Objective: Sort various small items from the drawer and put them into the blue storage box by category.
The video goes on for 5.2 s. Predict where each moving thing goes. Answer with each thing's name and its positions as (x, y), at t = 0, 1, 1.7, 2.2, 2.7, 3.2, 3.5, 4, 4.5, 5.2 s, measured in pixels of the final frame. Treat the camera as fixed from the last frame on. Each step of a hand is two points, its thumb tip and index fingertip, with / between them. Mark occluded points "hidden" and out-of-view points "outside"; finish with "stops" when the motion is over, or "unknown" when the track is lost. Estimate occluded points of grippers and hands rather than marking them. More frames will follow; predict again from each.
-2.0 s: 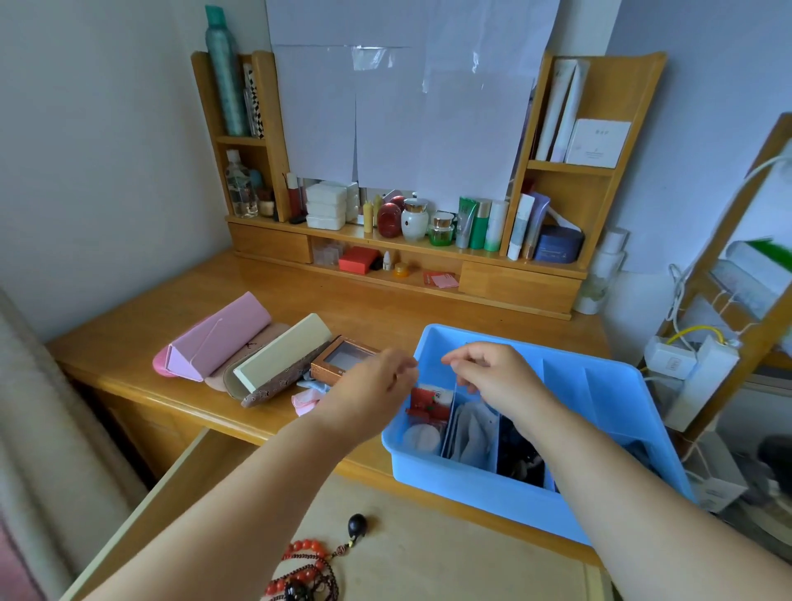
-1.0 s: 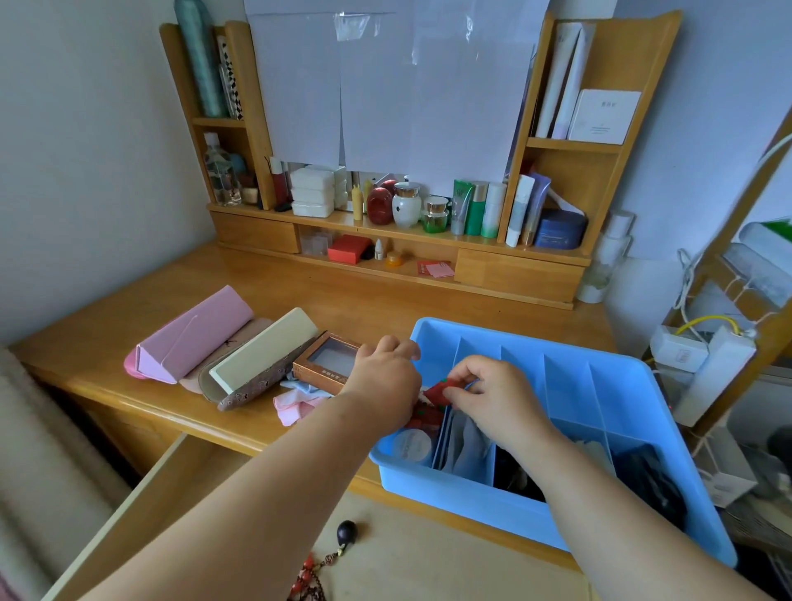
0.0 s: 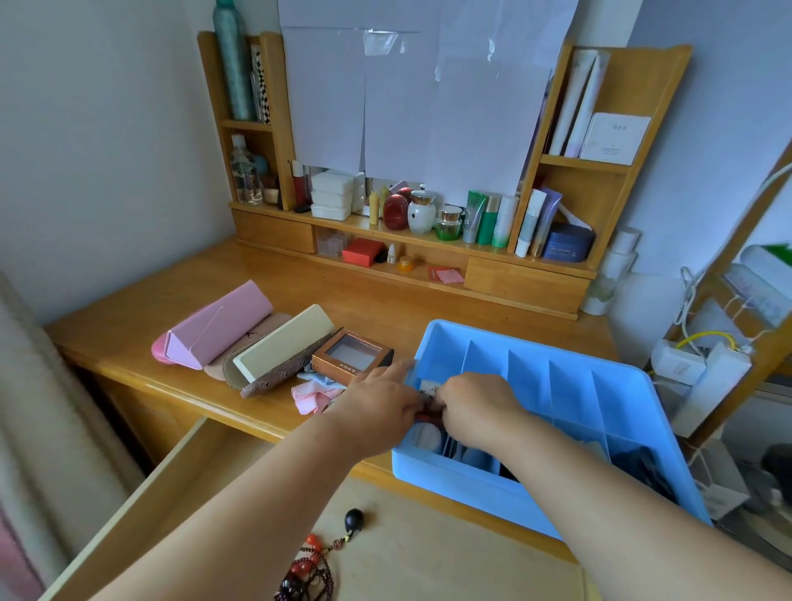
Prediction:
flat teal box: hidden hidden outside (460, 569) (441, 412) (430, 418) stops
left hand: (417, 400)/(425, 409) outside outside (445, 566)/(443, 558) (422, 404)/(416, 410) (423, 414)/(432, 418) (424, 417)/(426, 420) (260, 579)/(273, 562) outside/(331, 596) outside/(288, 581)
right hand: (444, 401)/(436, 411) outside outside (491, 563)/(481, 556) (471, 403)/(456, 392) (433, 417)/(420, 420) (430, 423)/(418, 424) outside outside outside

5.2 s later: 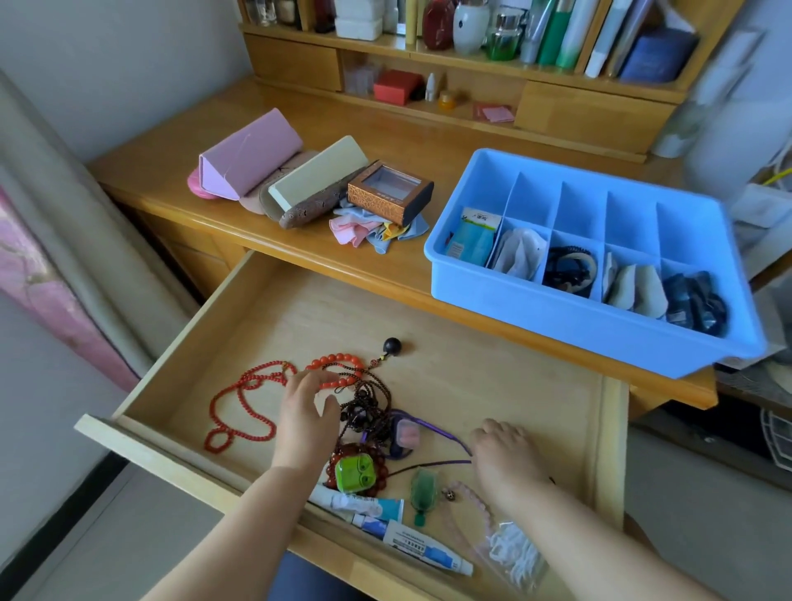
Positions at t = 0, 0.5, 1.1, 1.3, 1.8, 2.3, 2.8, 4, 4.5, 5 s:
blue divided storage box: (592, 258) (592, 258) (592, 258) (592, 258) (592, 258) (592, 258) (592, 258) (612, 243) (553, 249) (558, 255)
purple neckband earphones: (439, 434) (441, 447) (441, 416) (470, 428) (519, 402) (468, 368) (455, 341) (480, 299) (465, 277) (464, 303)
black bear keychain: (359, 413) (338, 430) (327, 430) stops
dark brown cord necklace: (369, 397) (350, 399) (311, 438) stops
left hand: (328, 396)/(339, 377) (322, 394)/(323, 392) (409, 425)/(418, 407) (421, 414)/(445, 396) (539, 393)/(533, 338) (448, 380)/(457, 392) (404, 333)/(439, 339) (446, 286)/(473, 284) (435, 234)/(443, 224) (442, 260)/(449, 272)
right hand: (479, 446)/(472, 437) (458, 482)/(484, 480) (440, 375)/(439, 391) (479, 350)/(484, 368) (517, 383)/(500, 381) (565, 381)/(564, 377) (540, 406)/(530, 385) (613, 298)/(627, 295) (646, 273)/(641, 261) (649, 319)/(653, 330)

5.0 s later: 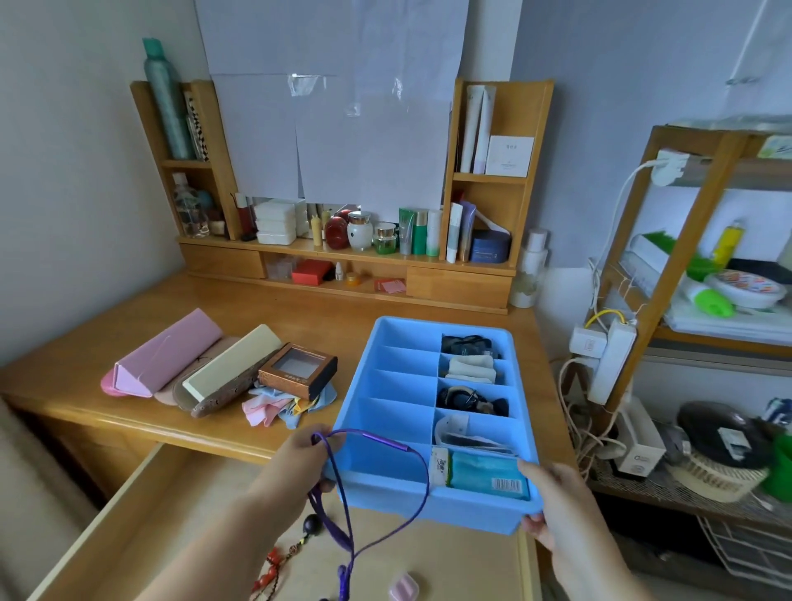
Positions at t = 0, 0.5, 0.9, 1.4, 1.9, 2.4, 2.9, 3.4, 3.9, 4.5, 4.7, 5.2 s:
blue divided storage box: (433, 415) (446, 432) (465, 407) (462, 406) (451, 405) stops
purple neckband earphones: (365, 471) (387, 514) (417, 503) (385, 452) (389, 464) (369, 517) (342, 483) (293, 585) (364, 526) (340, 578) (361, 555) (353, 537)
left hand: (340, 432)/(348, 443) (361, 477)/(368, 489) (400, 471)/(401, 499) (365, 411)/(373, 430) (363, 428)/(373, 444) (378, 465)/(390, 490) (274, 474)/(275, 481) outside/(305, 530) (350, 540)/(350, 548) (395, 495)/(396, 508) (388, 468)/(379, 484) (336, 430)/(347, 450)
right hand: (514, 462)/(521, 471) (488, 487)/(485, 498) (530, 436)/(541, 417) (560, 418)/(544, 380) (552, 421)/(545, 408) (410, 556)/(407, 476) (401, 590)/outside (319, 502)/(331, 528) (474, 466)/(474, 503) (314, 599)/(315, 515) (316, 590)/(309, 569) (331, 583)/outside

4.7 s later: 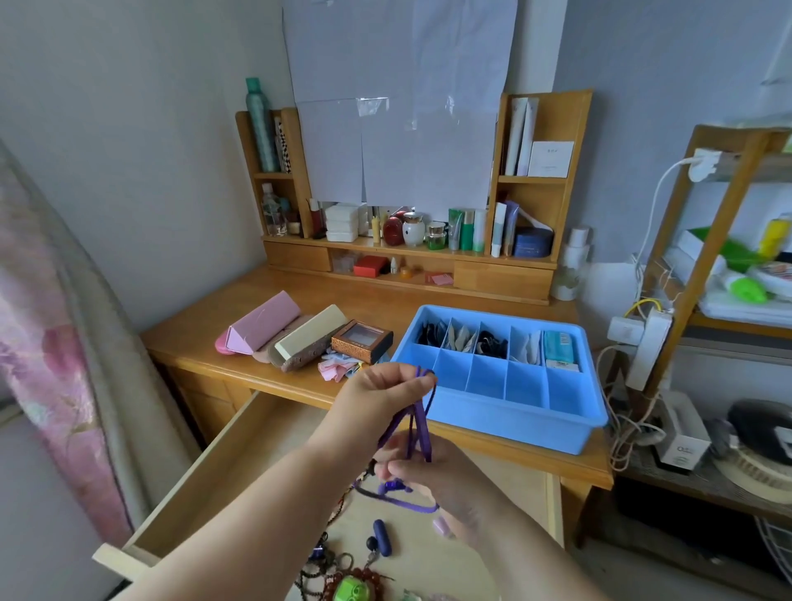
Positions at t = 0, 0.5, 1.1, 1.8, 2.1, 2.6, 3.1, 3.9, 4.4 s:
purple neckband earphones: (415, 440) (409, 430) (483, 448) (557, 385) (571, 400) (563, 407) (569, 396) (571, 408) (565, 406)
left hand: (435, 379)/(429, 393) (399, 359)/(407, 368) (442, 449)/(446, 452) (559, 385)/(561, 379) (576, 394)/(578, 395) (552, 405)/(562, 385) (578, 415)/(573, 367) (577, 429)/(567, 400) (532, 420)/(538, 384)
right hand: (383, 464)/(378, 452) (393, 463)/(395, 481) (499, 390)/(484, 405) (556, 341)/(551, 354) (554, 357)/(563, 367) (554, 376)/(556, 378) (537, 320)/(543, 368) (572, 392)/(564, 405) (566, 392)/(580, 401)

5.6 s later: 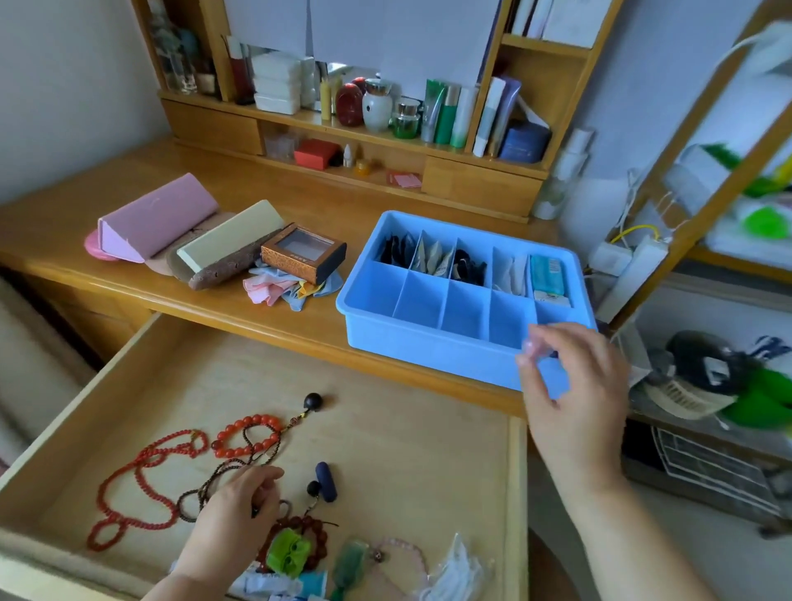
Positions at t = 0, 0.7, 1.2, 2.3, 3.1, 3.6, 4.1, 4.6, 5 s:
dark blue capsule-shaped item: (325, 481) (323, 480) (480, 371) hidden hidden hidden hidden hidden hidden
lime green small case: (288, 551) (288, 551) (288, 551) (289, 547) (444, 407) (551, 337) stops
small green glass bottle: (349, 566) (349, 566) (349, 566) (384, 527) (414, 529) stops
large black bead pendant: (312, 403) (312, 403) (312, 403) (312, 403) (312, 403) (312, 403) (318, 399) (360, 422) (467, 381)
left hand: (276, 494)/(285, 478) (240, 480)/(257, 468) (255, 480)/(267, 465) (303, 570)/(313, 515) (354, 482)/(347, 436) (275, 478)/(282, 453) (312, 411)/(328, 390) (361, 426)/(358, 414) (331, 477)/(339, 462)
right hand: (530, 350)/(531, 335) (328, 484)/(302, 446) (468, 381)/(468, 371) (368, 538)/(383, 506) (433, 414)/(435, 399) (536, 325)/(546, 315) (413, 483)/(404, 461) (388, 456)/(386, 476) (514, 322)/(502, 335)

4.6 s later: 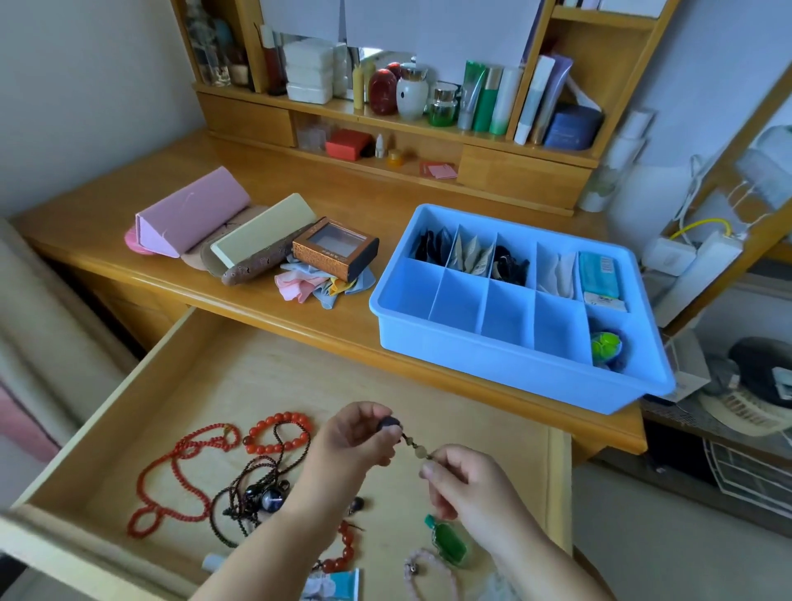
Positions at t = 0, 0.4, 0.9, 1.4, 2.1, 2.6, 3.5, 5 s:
large black bead pendant: (394, 429) (515, 397) hidden hidden hidden hidden hidden hidden
small dark bead charm: (356, 504) (356, 504) (356, 504) (358, 501) (540, 339) hidden hidden hidden
black bear keychain: (264, 498) (264, 498) (264, 498) (264, 498) (264, 498) (267, 506) (374, 484) (424, 459)
dark brown cord necklace: (244, 496) (244, 496) (244, 496) (244, 496) (244, 496) (266, 526) (385, 563) (381, 557)
left hand: (394, 433)/(391, 420) (362, 482)/(371, 467) (331, 475)/(343, 464) (354, 500)/(368, 485) (371, 467)/(376, 455) (252, 481)/(266, 471) (405, 497)/(393, 448) (392, 475)/(394, 435)
right hand: (423, 467)/(421, 489) (571, 332)/(559, 347) (544, 304)/(532, 315) (509, 342)/(507, 329) (553, 326)/(536, 330) (531, 314)/(538, 322) (380, 468)/(375, 479) (422, 462)/(426, 438)

